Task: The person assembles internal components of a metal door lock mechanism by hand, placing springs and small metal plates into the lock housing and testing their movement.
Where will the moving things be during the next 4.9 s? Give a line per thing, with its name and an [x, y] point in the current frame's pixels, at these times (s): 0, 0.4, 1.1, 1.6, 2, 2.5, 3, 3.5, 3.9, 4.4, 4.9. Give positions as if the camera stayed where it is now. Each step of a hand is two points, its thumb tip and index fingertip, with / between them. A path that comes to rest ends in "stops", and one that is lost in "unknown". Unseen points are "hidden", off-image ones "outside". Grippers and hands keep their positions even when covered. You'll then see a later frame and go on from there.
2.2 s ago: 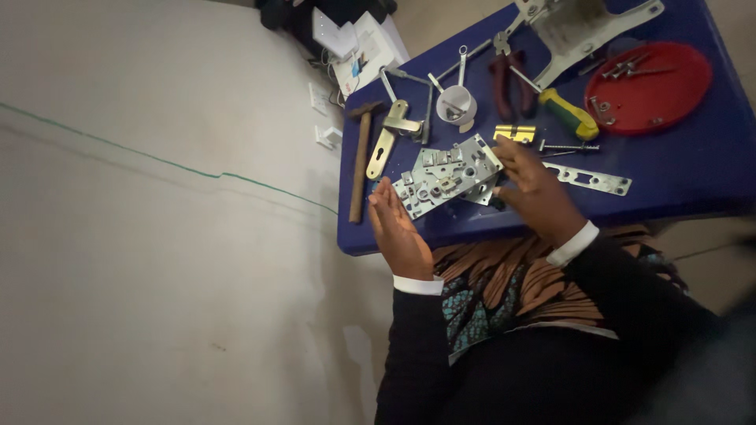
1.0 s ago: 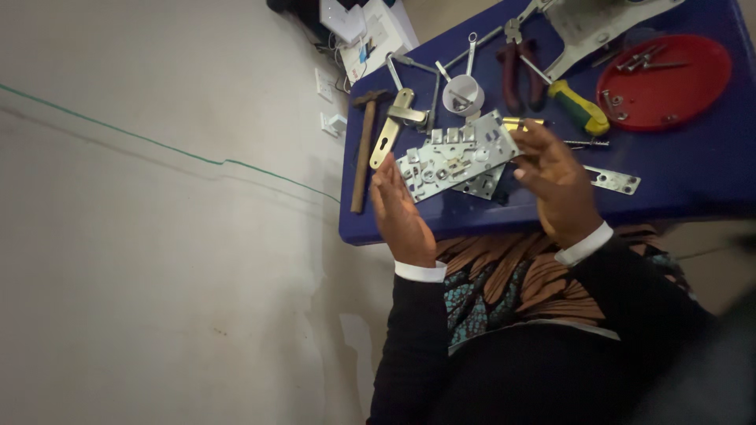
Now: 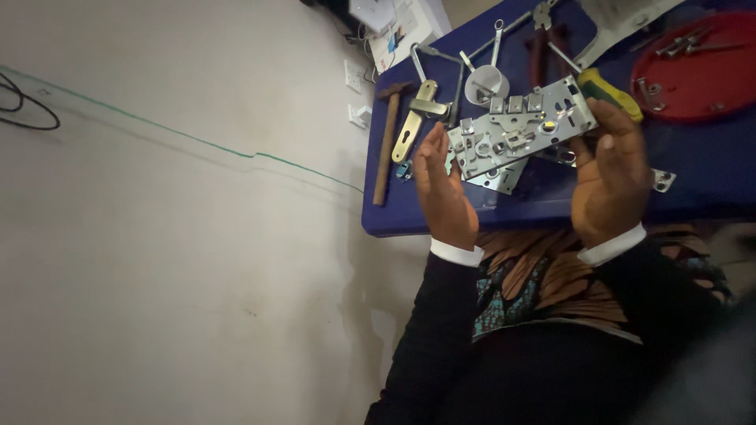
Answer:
silver lock mechanism plate: [520, 131] [519, 134] [477, 163] [473, 166] [471, 170] [475, 163] [473, 162] [473, 167] [472, 171] [473, 164] [476, 165]
left hand: [422, 154]/[435, 129] [423, 152]/[439, 131] [391, 176]/[414, 160] [395, 179]/[418, 162] [420, 179]/[414, 167] [443, 176]/[425, 161] [442, 179]/[428, 163] [434, 181]/[419, 165] [445, 176]/[434, 152] [448, 179]/[435, 154] [466, 185]/[458, 165]
right hand: [605, 139]/[602, 105] [598, 143]/[595, 110] [529, 155]/[530, 149] [508, 163]/[511, 151] [505, 170]/[506, 155] [510, 172]/[512, 157] [497, 173]/[500, 154] [512, 171]/[512, 149] [503, 174]/[491, 148] [506, 175]/[486, 145] [497, 180]/[485, 142]

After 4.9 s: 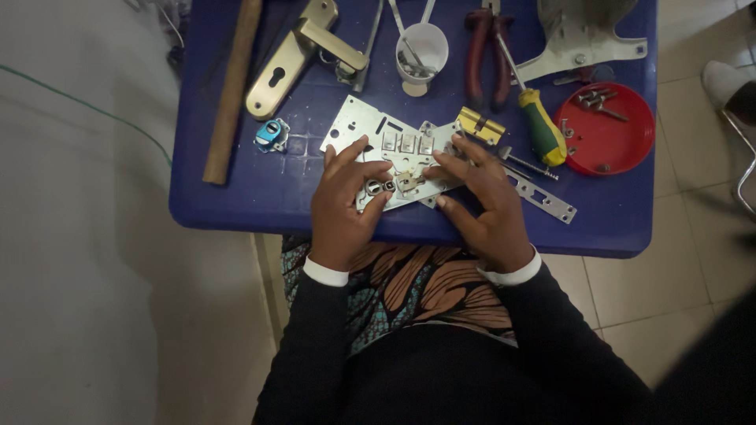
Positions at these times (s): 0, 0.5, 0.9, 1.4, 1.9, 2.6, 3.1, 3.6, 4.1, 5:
latch bolt with spring rod: [529, 165] [529, 165] [529, 165] [529, 165] [522, 165] [525, 169] [509, 172] [493, 181] stops
left hand: [390, 194]/[389, 169] [390, 195]/[389, 173] [386, 192]/[383, 166] [406, 205]/[381, 151] [422, 216]/[391, 139] [353, 182]/[316, 125] [325, 178]/[310, 127] [399, 227]/[350, 144] [392, 219]/[358, 152] [389, 220]/[364, 146]
right hand: [439, 202]/[438, 155] [438, 204]/[436, 155] [489, 183]/[499, 157] [546, 174]/[565, 142] [525, 180]/[533, 147] [529, 178]/[529, 159] [498, 182]/[508, 144] [466, 188]/[483, 149] [466, 192]/[479, 154] [472, 201]/[483, 167]

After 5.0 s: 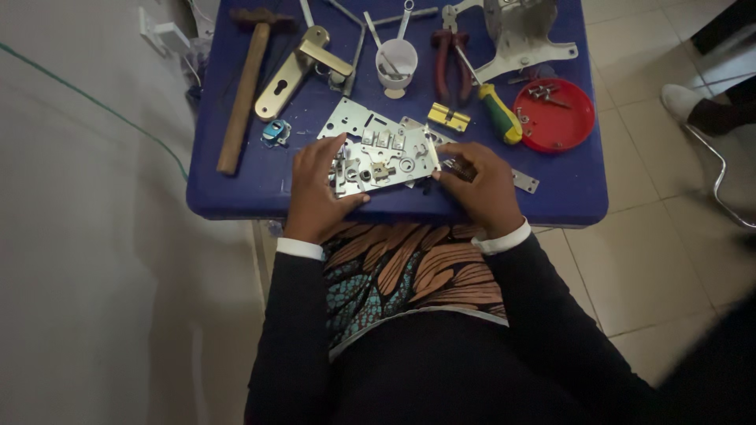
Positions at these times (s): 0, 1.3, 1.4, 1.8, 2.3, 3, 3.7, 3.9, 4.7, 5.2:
silver lock mechanism plate: [380, 162] [361, 157] [355, 158] [354, 159] [355, 156] [362, 156] [371, 156] stops
latch bolt with spring rod: [454, 169] [429, 162] [424, 163] [421, 164] [441, 149] [428, 154] [426, 166] stops
small metal slider bar with block end: [339, 168] [339, 168] [339, 168] [339, 168] [339, 168] [339, 168] [339, 168] [325, 168] [326, 161] [325, 158]
left hand: [368, 203]/[343, 137] [353, 197]/[321, 136] [349, 198]/[316, 137] [346, 200]/[317, 142] [348, 199]/[316, 139] [360, 197]/[322, 142] [327, 171]/[315, 134] [323, 170]/[326, 137] [328, 161]/[326, 130] [325, 160]/[324, 130]
right hand: [434, 178]/[440, 149] [411, 172]/[415, 140] [405, 173]/[409, 141] [403, 178]/[408, 143] [427, 162]/[429, 135] [426, 167]/[424, 145] [423, 178]/[423, 160] stops

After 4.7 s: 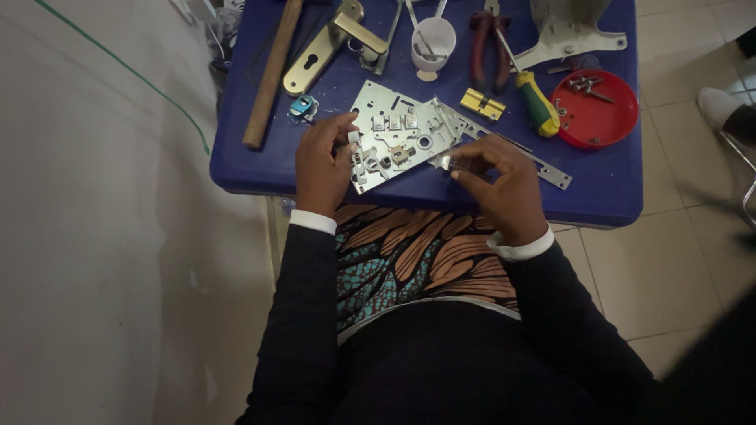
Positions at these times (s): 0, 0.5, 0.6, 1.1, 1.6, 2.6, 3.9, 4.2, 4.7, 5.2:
latch bolt with spring rod: [457, 163] [458, 164] [458, 164] [458, 164] [458, 163] [456, 163] [404, 190] [402, 194] [400, 195] [410, 189]
left hand: [353, 149]/[354, 116] [351, 147]/[352, 116] [350, 146]/[350, 116] [359, 138]/[357, 116] [364, 147]/[359, 124] [368, 168]/[364, 132] [370, 160]/[360, 137] [363, 152]/[357, 132] [361, 145]/[353, 126] [350, 136]/[344, 116]
right hand: [454, 178]/[454, 158] [455, 177]/[454, 159] [456, 177]/[456, 158] [457, 177]/[457, 159] [457, 177]/[458, 159] [456, 177]/[456, 161] [400, 193]/[391, 175] [400, 198]/[384, 175] [395, 199]/[380, 176] [402, 196]/[394, 169]

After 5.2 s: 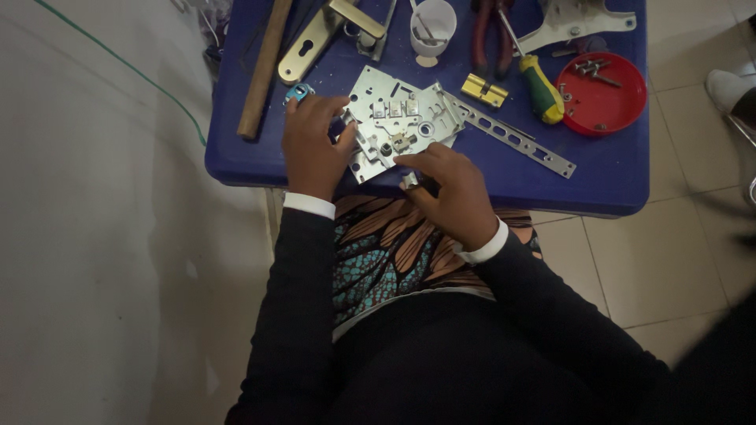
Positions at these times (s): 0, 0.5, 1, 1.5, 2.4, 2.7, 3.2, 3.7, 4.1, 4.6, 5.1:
latch bolt with spring rod: [415, 181] [416, 180] [419, 176] [426, 166] [484, 147] stops
small metal slider bar with block end: [356, 133] [356, 133] [357, 132] [365, 129] [418, 100] [427, 93] [435, 98] [434, 95] stops
left hand: [352, 125]/[346, 105] [352, 125]/[348, 105] [352, 125]/[344, 106] [365, 125]/[358, 100] [425, 94]/[426, 70] [432, 89]/[434, 64] [435, 93]/[436, 71] [433, 90]/[432, 66] [429, 87]/[428, 64] [426, 84]/[425, 62] [430, 95]/[431, 69]
right hand: [406, 187]/[398, 160] [406, 186]/[401, 160] [409, 186]/[404, 160] [420, 177]/[416, 152] [476, 157]/[477, 137] stops

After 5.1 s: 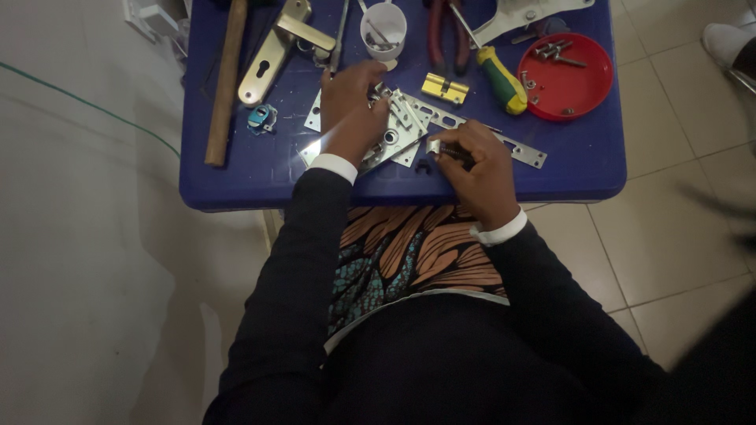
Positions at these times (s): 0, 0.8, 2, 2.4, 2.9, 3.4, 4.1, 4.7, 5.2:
silver lock mechanism plate: [367, 141] [367, 141] [367, 141] [358, 145] [356, 144] [346, 146] stops
latch bolt with spring rod: [443, 149] [443, 149] [433, 134] [407, 107] [402, 111] [363, 149] [321, 157] [384, 119] [385, 117]
left hand: [387, 98]/[383, 72] [401, 105]/[389, 73] [347, 152]/[303, 97] [350, 190]/[296, 120] [350, 189]/[301, 129] [325, 185]/[279, 126] [306, 168]/[293, 141] [294, 132]/[291, 116] [297, 137]/[293, 126]
right hand: [437, 157]/[436, 139] [436, 158]/[436, 140] [421, 141]/[422, 120] [401, 125]/[404, 90] [398, 128]/[400, 97] [366, 137]/[365, 132] [325, 161]/[328, 146] [372, 133]/[371, 110] [377, 131]/[375, 113]

